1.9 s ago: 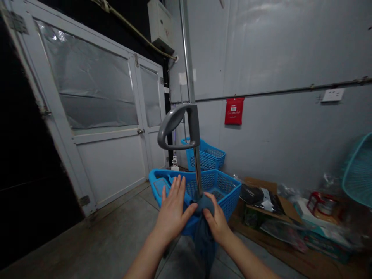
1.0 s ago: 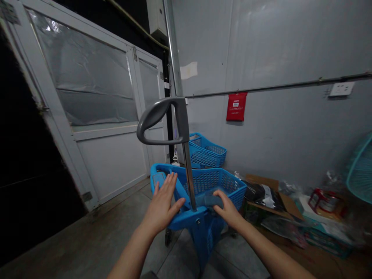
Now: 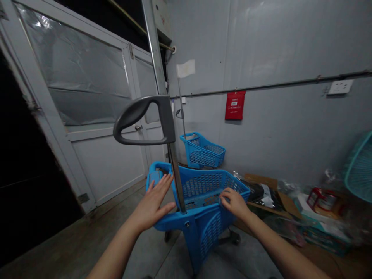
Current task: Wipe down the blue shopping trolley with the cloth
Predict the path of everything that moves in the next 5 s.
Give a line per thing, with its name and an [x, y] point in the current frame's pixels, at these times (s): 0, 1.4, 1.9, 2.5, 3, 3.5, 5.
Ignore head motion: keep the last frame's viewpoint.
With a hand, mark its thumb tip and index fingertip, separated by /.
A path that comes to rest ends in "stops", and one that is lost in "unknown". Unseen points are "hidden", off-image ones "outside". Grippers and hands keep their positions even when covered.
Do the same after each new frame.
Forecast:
grey-blue cloth: [223, 201] [188, 207] [231, 211] [235, 220] [236, 220] [219, 245] [196, 272]
left hand: [175, 204]/[173, 177] [170, 189]/[163, 171] [163, 188]/[159, 171] [202, 207]/[200, 188] [195, 210]/[194, 190] [194, 200]/[188, 187] [186, 236]/[183, 212]
right hand: [221, 199]/[217, 200] [186, 206]/[186, 200] [231, 214]/[227, 205] [237, 222]/[233, 214] [242, 225]/[234, 220] [217, 248]/[211, 240] outside

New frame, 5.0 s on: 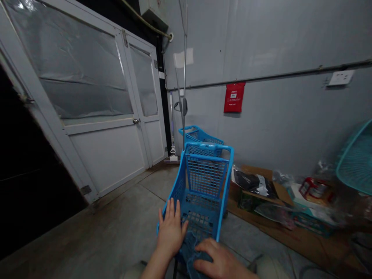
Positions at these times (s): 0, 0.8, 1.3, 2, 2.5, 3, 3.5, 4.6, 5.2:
blue shopping trolley: [199, 198] [201, 204] [201, 205] [200, 202] [200, 200] [198, 201] [197, 194] [199, 200] [194, 195]
grey-blue cloth: [192, 252] [229, 182] [209, 225] [211, 215] [229, 173] [225, 184] [214, 192] [238, 171] [236, 176]
left hand: [183, 222]/[180, 201] [181, 225]/[179, 201] [173, 228]/[176, 202] [175, 222]/[178, 198] [171, 226]/[178, 200] [169, 206]/[171, 190] [185, 214]/[179, 197] [181, 226]/[182, 213] [184, 205]/[180, 193]
right hand: [200, 278]/[192, 261] [223, 186]/[223, 180] [211, 237]/[206, 225] [214, 221]/[204, 214] [233, 173]/[229, 171] [225, 186]/[220, 183] [217, 194]/[212, 191] [243, 172]/[240, 169] [238, 178]/[237, 175]

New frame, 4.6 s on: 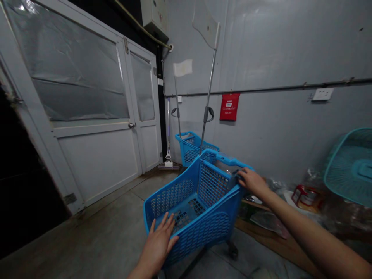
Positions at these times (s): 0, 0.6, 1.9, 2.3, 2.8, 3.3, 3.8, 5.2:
blue shopping trolley: [196, 208] [191, 203] [184, 191] [185, 189] [184, 186] [184, 184] [183, 192] [181, 193]
grey-blue cloth: [235, 177] [233, 183] [216, 198] [221, 166] [211, 186] [216, 164] [204, 192] [207, 187]
left hand: [177, 236]/[178, 222] [180, 213]/[177, 200] [211, 203]/[203, 179] [216, 210]/[205, 181] [215, 206]/[200, 174] [212, 220]/[202, 182] [188, 197]/[179, 177] [185, 193]/[181, 176]
right hand: [239, 179]/[236, 176] [236, 185]/[234, 182] [218, 206]/[212, 200] [221, 167]/[219, 163] [215, 193]/[208, 187] [220, 164]/[217, 162] [216, 199]/[209, 193] [211, 186]/[206, 183]

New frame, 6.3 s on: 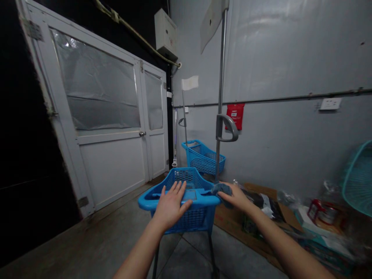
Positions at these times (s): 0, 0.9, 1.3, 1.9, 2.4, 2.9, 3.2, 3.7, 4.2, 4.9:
blue shopping trolley: [186, 199] [182, 198] [181, 199] [179, 199] [180, 197] [184, 204] [187, 205] [191, 207] [191, 209] [190, 211]
grey-blue cloth: [221, 191] [198, 166] [202, 182] [213, 196] [192, 198] [200, 207] [211, 210] [204, 217] [228, 229] [226, 246]
left hand: [192, 202]/[187, 183] [188, 207]/[184, 185] [193, 212]/[191, 190] [186, 219]/[186, 193] [172, 206]/[169, 184] [161, 204]/[156, 182] [189, 220]/[189, 195] [186, 198]/[180, 184] [184, 199]/[177, 186] [175, 199]/[172, 186]
right hand: [219, 193]/[216, 186] [201, 188]/[194, 175] [210, 186]/[202, 185] [210, 194]/[208, 188] [190, 207]/[188, 195] [203, 215]/[199, 204] [210, 215]/[207, 206] [206, 224]/[201, 211] [226, 231]/[221, 218] [228, 258]/[215, 233]

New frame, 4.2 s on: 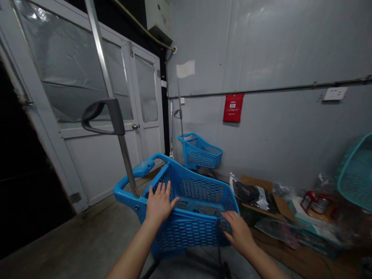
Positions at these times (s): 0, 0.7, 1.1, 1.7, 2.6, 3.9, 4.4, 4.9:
blue shopping trolley: [185, 205] [184, 208] [183, 208] [182, 208] [183, 210] [177, 207] [192, 218] [208, 221]
grey-blue cloth: [224, 224] [222, 241] [230, 210] [196, 265] [209, 265] [213, 228] [215, 267] [231, 209]
left hand: [177, 196]/[170, 181] [168, 196]/[164, 181] [166, 194]/[168, 178] [178, 206]/[175, 192] [170, 208]/[174, 191] [209, 252]/[199, 223] [192, 248]/[186, 225] [193, 249]/[190, 218]
right hand: [222, 225]/[216, 213] [224, 254]/[210, 229] [230, 212]/[225, 205] [196, 272]/[190, 254] [209, 259]/[208, 247] [209, 225]/[210, 224] [213, 277]/[214, 257] [231, 205]/[225, 199]

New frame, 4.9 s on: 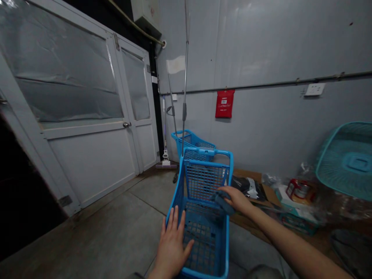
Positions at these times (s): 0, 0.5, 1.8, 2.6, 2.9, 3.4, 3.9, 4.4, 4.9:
blue shopping trolley: [202, 213] [205, 208] [199, 208] [196, 205] [195, 201] stops
grey-blue cloth: [223, 201] [226, 196] [217, 207] [219, 188] [202, 215] [205, 210] [213, 190] [201, 207] [249, 166]
left hand: [188, 239]/[185, 212] [187, 230]/[181, 206] [170, 225]/[170, 202] [173, 221]/[172, 200] [173, 213]/[171, 194] [172, 220]/[173, 198] [164, 213]/[168, 193] [182, 203]/[175, 192] [184, 205]/[178, 190]
right hand: [224, 197]/[218, 192] [225, 199]/[224, 194] [219, 214]/[215, 200] [217, 193]/[215, 185] [202, 223]/[197, 210] [210, 216]/[203, 206] [211, 194]/[209, 187] [210, 218]/[202, 202] [249, 169]/[247, 163]

